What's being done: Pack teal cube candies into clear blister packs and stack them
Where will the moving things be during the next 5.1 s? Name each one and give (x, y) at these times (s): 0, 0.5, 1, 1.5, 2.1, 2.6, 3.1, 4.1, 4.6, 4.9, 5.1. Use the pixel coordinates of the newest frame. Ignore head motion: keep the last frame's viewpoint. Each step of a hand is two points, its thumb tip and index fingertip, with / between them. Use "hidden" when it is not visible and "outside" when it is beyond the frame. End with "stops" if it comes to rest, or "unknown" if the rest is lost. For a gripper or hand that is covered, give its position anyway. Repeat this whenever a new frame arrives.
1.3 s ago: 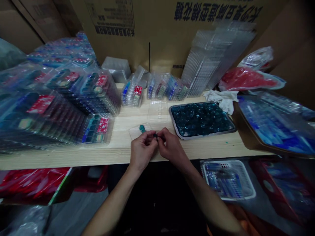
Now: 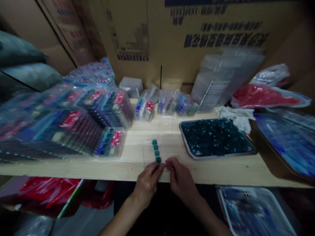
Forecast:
clear blister tray: (154, 153) (155, 154) (156, 153) (158, 153) (172, 171) (172, 157) (173, 153) stops
blister pack with red sachet and blue tool: (145, 108) (145, 108) (144, 105) (147, 107) (145, 146) (142, 149) (143, 145) stops
teal cube candy: (159, 165) (160, 166) (159, 164) (159, 165) (180, 182) (179, 169) (179, 169) hidden hidden hidden hidden
small pale green sachets: hidden hidden hidden hidden hidden hidden hidden (154, 147) (159, 150) stops
left hand: (156, 172)/(166, 165) (151, 160)/(158, 154) (153, 111)/(140, 98) (154, 117)/(142, 103) (146, 153)/(141, 145) (144, 159)/(144, 163) (147, 159)/(145, 162) (152, 151)/(152, 156) (146, 160)/(146, 163) (144, 157)/(144, 159) (147, 150)/(145, 153)
right hand: (172, 170)/(165, 165) (175, 174)/(165, 164) (173, 174)/(165, 164) (172, 186)/(164, 165) (192, 188)/(184, 182) (188, 178)/(185, 176) (189, 177)/(185, 176) (154, 151)/(153, 150) (160, 152)/(160, 152) stops

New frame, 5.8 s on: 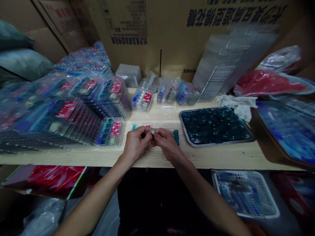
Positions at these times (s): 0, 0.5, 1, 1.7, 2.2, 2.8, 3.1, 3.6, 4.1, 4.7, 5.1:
small pale green sachets: (153, 132) (153, 133) (156, 136) (159, 136) (164, 130) (169, 128) (166, 127) (161, 123) (161, 127) (145, 141) (145, 145)
left hand: (151, 133)/(153, 134) (152, 133)/(151, 137) (142, 146)/(140, 150) (145, 138)/(142, 138) (156, 129)/(154, 124) (169, 129)/(167, 127) (165, 128)/(162, 123) (158, 127)/(159, 121) (156, 129)/(158, 125) (143, 143)/(145, 143) (143, 145)/(146, 148)
right hand: (151, 133)/(153, 135) (152, 133)/(154, 136) (155, 137)/(158, 138) (159, 138)/(162, 139) (163, 131)/(166, 133) (169, 133)/(168, 132) (169, 129)/(167, 130) (167, 139)/(162, 124) (170, 139)/(165, 122) (179, 154)/(170, 146) (179, 155)/(170, 148)

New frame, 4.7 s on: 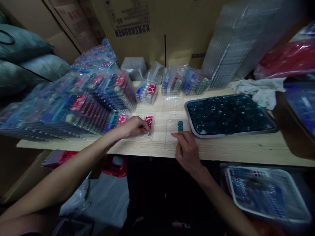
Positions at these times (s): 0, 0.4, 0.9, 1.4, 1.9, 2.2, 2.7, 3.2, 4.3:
clear blister tray: (175, 134) (175, 134) (175, 134) (175, 134) (173, 135) (175, 136) (173, 149) (140, 120) (145, 126)
blister pack with red sachet and blue tool: (144, 127) (144, 127) (141, 123) (139, 123) (139, 122) (141, 123) (140, 124) (140, 124) (145, 128)
teal cube candy: hidden hidden hidden hidden (177, 146) (179, 147) (175, 161) (131, 126) (145, 136)
left hand: (145, 133)/(148, 134) (146, 135)/(149, 138) (131, 135)/(140, 128) (132, 143)/(143, 135) (135, 142)/(145, 130) (142, 143)/(152, 131) (165, 160)/(172, 160) (136, 129)/(137, 128) (150, 140)/(141, 128)
right hand: (181, 144)/(171, 135) (181, 145)/(171, 137) (172, 146)/(162, 137) (148, 137)/(145, 138) (189, 134)/(176, 128) (196, 155)/(184, 136) (199, 158)/(188, 140) (151, 118)/(154, 112) (153, 123)/(156, 113)

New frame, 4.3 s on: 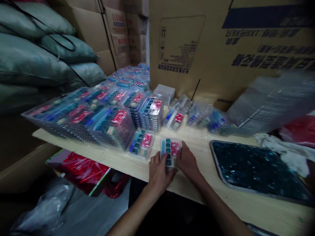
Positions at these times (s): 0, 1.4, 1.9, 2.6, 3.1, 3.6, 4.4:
clear blister tray: (169, 152) (146, 138) stops
blister pack with red sachet and blue tool: (169, 154) (145, 140) stops
clear blister tray: (196, 139) (198, 146) (204, 147) (224, 164) (214, 156) (243, 162) (243, 162)
small pale green sachets: (174, 162) (147, 148) stops
left hand: (174, 170)/(167, 153) (154, 169)/(154, 163) unknown
right hand: (179, 151)/(181, 141) (187, 162)/(186, 150) (184, 166)/(183, 158) (205, 175)/(197, 165) (251, 166)/(244, 158) (247, 158)/(245, 154) (242, 151)/(235, 148)

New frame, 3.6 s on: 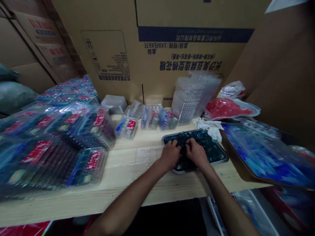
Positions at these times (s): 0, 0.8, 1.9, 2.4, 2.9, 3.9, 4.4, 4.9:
teal cube candy: hidden (176, 142) (158, 154) (156, 152) (140, 148) (149, 150) stops
teal cube candy: hidden hidden hidden hidden hidden (174, 145) (167, 148) (164, 147)
left hand: (180, 154)/(181, 152) (176, 141)/(174, 141) (158, 146)/(157, 149) (157, 153)/(155, 149) (138, 147)/(140, 144) (176, 144)/(176, 143) (167, 146)/(166, 144) (166, 150)/(163, 147)
right hand: (187, 145)/(186, 143) (176, 144)/(174, 142) (160, 155)/(163, 157) (159, 156)/(155, 154) (190, 147)/(189, 139) (176, 146)/(173, 143) (169, 149)/(167, 147) (165, 150)/(164, 149)

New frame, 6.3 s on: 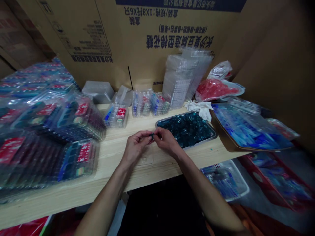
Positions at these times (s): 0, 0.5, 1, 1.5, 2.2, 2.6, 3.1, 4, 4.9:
clear blister tray: (144, 151) (144, 151) (139, 149) (140, 147) (140, 147) (140, 147) (140, 147) (140, 147) (136, 146)
teal cube candy: (153, 136) (142, 140) (143, 142) (143, 142) (143, 142) (143, 142) (143, 142) (143, 142) (138, 140)
teal cube candy: hidden hidden (174, 127) (158, 134) (168, 129) (167, 130) (162, 130) (143, 146) (139, 145)
left hand: (153, 138)/(151, 132) (141, 140)/(145, 139) (144, 139)/(145, 133) (159, 133)/(157, 133) (169, 128)/(167, 126) (166, 132)/(167, 127) (163, 130)/(162, 127) (142, 148)/(145, 145) (138, 149)/(143, 145)
right hand: (153, 136)/(153, 137) (177, 132)/(173, 128) (174, 130)/(171, 126) (161, 135)/(159, 133) (169, 130)/(168, 130) (170, 130)/(168, 131) (164, 134)/(162, 131) (174, 139)/(169, 133) (170, 130)/(167, 130)

